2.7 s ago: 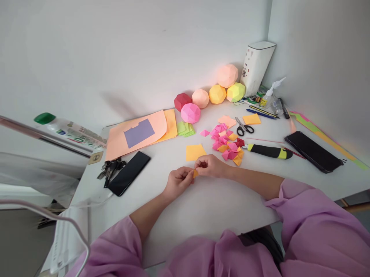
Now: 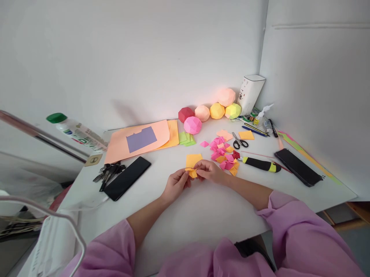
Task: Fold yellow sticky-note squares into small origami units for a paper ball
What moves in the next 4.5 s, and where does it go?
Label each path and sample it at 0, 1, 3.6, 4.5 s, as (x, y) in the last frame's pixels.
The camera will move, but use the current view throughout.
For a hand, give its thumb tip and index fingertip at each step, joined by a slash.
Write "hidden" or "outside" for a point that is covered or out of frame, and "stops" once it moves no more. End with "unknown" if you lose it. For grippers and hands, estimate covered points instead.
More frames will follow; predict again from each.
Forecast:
left hand: (189, 171)/(193, 176) (192, 176)/(196, 166) (195, 178)/(196, 171) (190, 171)/(191, 166)

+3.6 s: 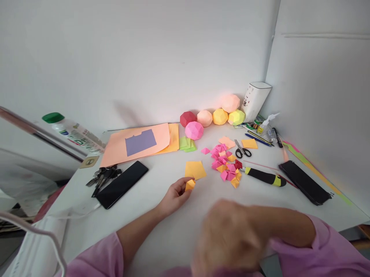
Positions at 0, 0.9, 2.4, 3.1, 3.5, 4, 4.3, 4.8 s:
left hand: (193, 189)/(195, 180) (189, 181)/(190, 175) (192, 187)/(193, 178) (189, 183)/(192, 178) (186, 179)/(190, 179) (188, 179)/(189, 179) (187, 183)/(188, 176) (192, 189)/(187, 174)

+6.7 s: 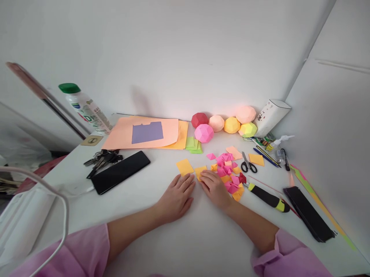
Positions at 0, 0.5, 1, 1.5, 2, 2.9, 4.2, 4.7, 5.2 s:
yellow sticky-note square: (201, 172) (194, 182) (190, 190) (191, 192) (193, 185) stops
left hand: (192, 199)/(198, 185) (190, 184)/(200, 185) (192, 183)/(195, 191) (194, 185)/(195, 195) (191, 185)/(198, 190) (194, 188)/(195, 192) stops
right hand: (202, 180)/(197, 179) (201, 186)/(198, 181) (193, 204)/(190, 188) (195, 202)/(191, 187) (199, 189)/(196, 190) (196, 188)/(195, 190) stops

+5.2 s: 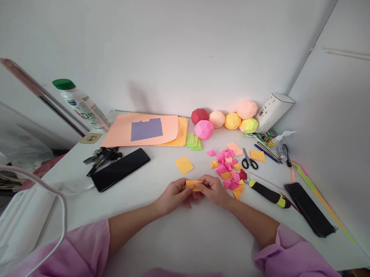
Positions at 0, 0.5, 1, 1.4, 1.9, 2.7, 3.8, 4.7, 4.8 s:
left hand: (196, 185)/(197, 190) (196, 185)/(196, 190) (197, 187)/(193, 195) (197, 189)/(194, 193) (196, 194)/(192, 197) (195, 188)/(193, 192) (188, 179)/(191, 187) (193, 180)/(194, 185) (193, 180)/(193, 185)
right hand: (196, 184)/(196, 187) (196, 184)/(196, 188) (197, 185)/(196, 187) (198, 184)/(197, 186) (197, 195)/(197, 194) (197, 193)/(196, 188) (195, 190)/(198, 191) (198, 192)/(196, 178) (197, 192)/(194, 186)

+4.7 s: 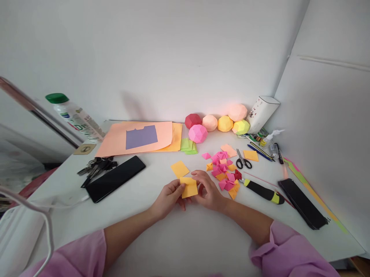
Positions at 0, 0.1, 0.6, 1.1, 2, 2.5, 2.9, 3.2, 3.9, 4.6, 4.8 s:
left hand: (188, 183)/(189, 188) (187, 183)/(189, 188) (187, 182)/(189, 186) (187, 183)/(191, 185) (191, 187)/(192, 190) (190, 186)/(190, 189) (189, 185)/(190, 187) (189, 185)/(189, 188) (192, 189)/(189, 194) (194, 193)/(190, 199) (193, 191)/(188, 197)
right hand: (193, 195)/(190, 181) (193, 195)/(190, 189) (190, 199)/(186, 195) (192, 189)/(190, 190) (192, 188)/(193, 189) (192, 187)/(193, 176) (191, 184)/(192, 188) (192, 185)/(192, 188) (192, 187)/(192, 190) (195, 197)/(196, 196) (197, 193)/(198, 191)

